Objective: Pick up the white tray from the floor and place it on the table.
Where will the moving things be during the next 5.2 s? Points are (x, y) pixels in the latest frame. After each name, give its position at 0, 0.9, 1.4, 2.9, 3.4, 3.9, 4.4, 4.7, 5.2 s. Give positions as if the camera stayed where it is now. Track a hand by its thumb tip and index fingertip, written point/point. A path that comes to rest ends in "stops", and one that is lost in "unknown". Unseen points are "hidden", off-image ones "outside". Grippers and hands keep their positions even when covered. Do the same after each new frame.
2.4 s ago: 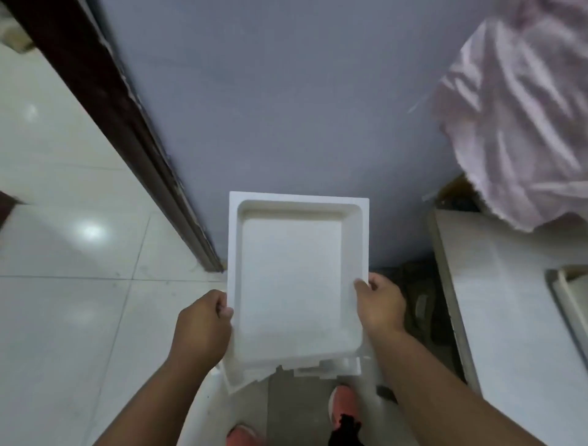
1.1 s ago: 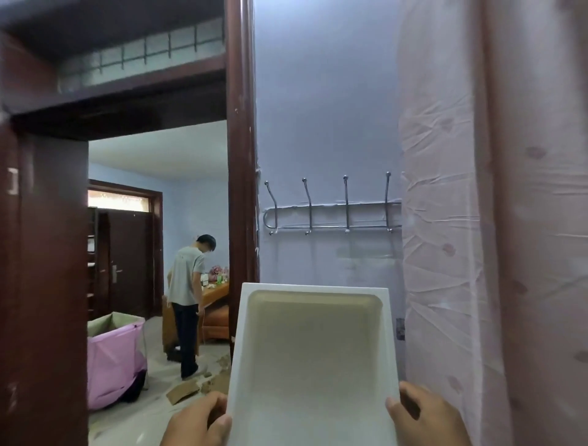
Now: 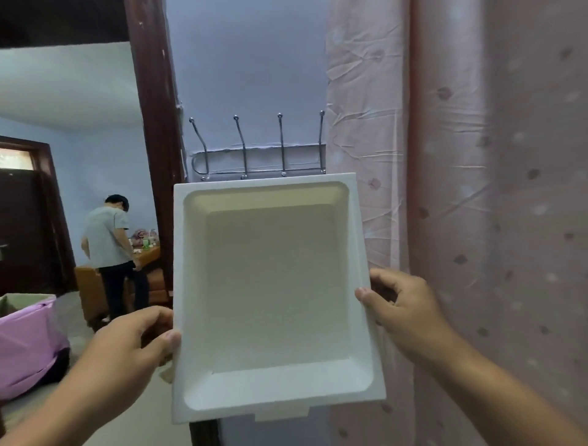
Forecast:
white plastic tray: (274, 294) (573, 366) outside outside outside outside stops
left hand: (181, 335)/(190, 326) (526, 425)/(541, 425) outside outside outside outside outside outside outside
right hand: (359, 286)/(353, 289) outside outside outside outside outside outside outside outside

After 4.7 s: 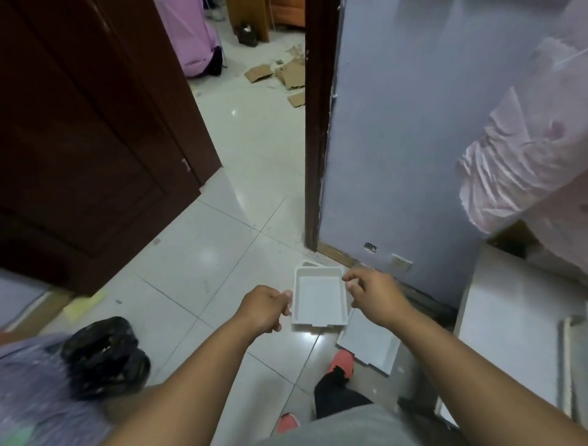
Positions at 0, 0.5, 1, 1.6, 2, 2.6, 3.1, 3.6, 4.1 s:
white plastic tray: (320, 296) (320, 296) (317, 291) (320, 288) (327, 255) (327, 198) (407, 134) outside outside
left hand: (287, 291)/(285, 317) (291, 288)/(294, 296) (293, 300)/(295, 306) (294, 301)/(291, 304) (292, 266)/(289, 268) (258, 205)/(251, 205) (303, 147)/(310, 137) outside outside
right hand: (349, 281)/(341, 282) (342, 273)/(345, 288) (339, 300)/(339, 303) (346, 297)/(348, 303) (353, 271)/(353, 276) (363, 226)/(360, 223) (483, 188)/(490, 169) outside outside

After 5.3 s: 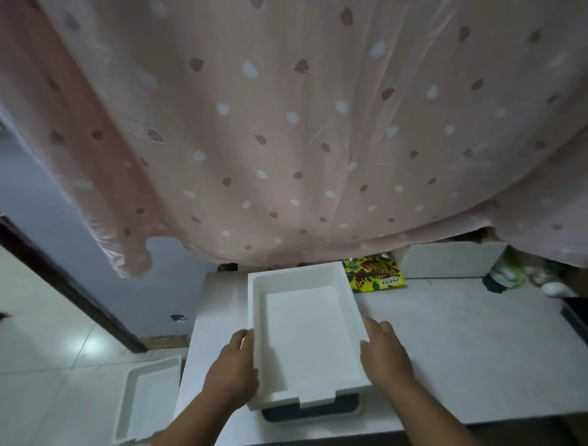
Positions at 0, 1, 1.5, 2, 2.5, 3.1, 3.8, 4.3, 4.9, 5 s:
white plastic tray: (306, 333) (307, 333) (329, 327) stops
white plastic tray: (207, 397) (207, 397) (207, 397) (207, 397) (207, 397) (207, 397) (218, 392) (210, 397) (73, 313) (43, 302)
left hand: (253, 366)/(251, 332) (254, 352)/(245, 328) (119, 354)/(91, 390) (28, 385)/(39, 412) (80, 368)/(84, 378) (148, 408)/(146, 417) (189, 413)/(191, 412) (179, 416)/(179, 414) (27, 347)/(18, 348) outside
right hand: (365, 338)/(362, 324) (350, 330)/(352, 306) (174, 340)/(172, 339) (101, 383)/(97, 379) (129, 353)/(126, 352) (201, 401)/(207, 402) (242, 402)/(250, 400) (243, 407)/(250, 408) (113, 319)/(113, 321) (90, 307)/(89, 309)

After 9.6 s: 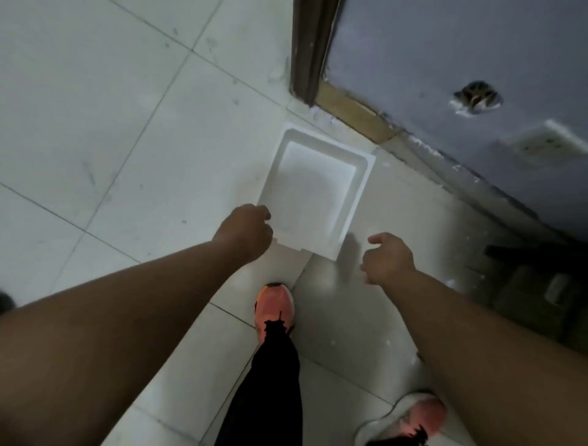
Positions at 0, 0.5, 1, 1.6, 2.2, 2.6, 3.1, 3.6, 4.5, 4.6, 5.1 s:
white plastic tray: (312, 191) (310, 195) (321, 153) hidden hidden hidden hidden hidden hidden hidden hidden
left hand: (264, 225)/(266, 217) (246, 221)/(249, 224) (227, 210)/(233, 210) unknown
right hand: (362, 257)/(365, 242) (347, 237)/(347, 233) (386, 223)/(387, 216) unknown

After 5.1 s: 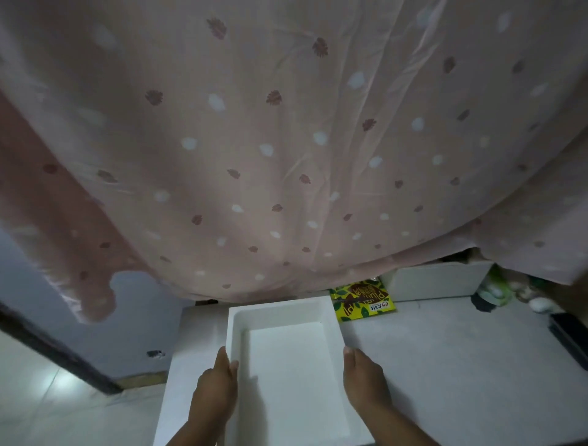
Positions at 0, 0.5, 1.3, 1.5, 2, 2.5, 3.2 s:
white plastic tray: (289, 377) (287, 375) (281, 384) (281, 388) (282, 392) (282, 387) (280, 382)
left hand: (235, 360)/(229, 352) (305, 430)/(298, 425) outside outside/(281, 445) outside outside/(284, 434) (299, 436)/(289, 418)
right hand: (350, 347)/(344, 364) (328, 362)/(328, 334) outside outside outside outside outside

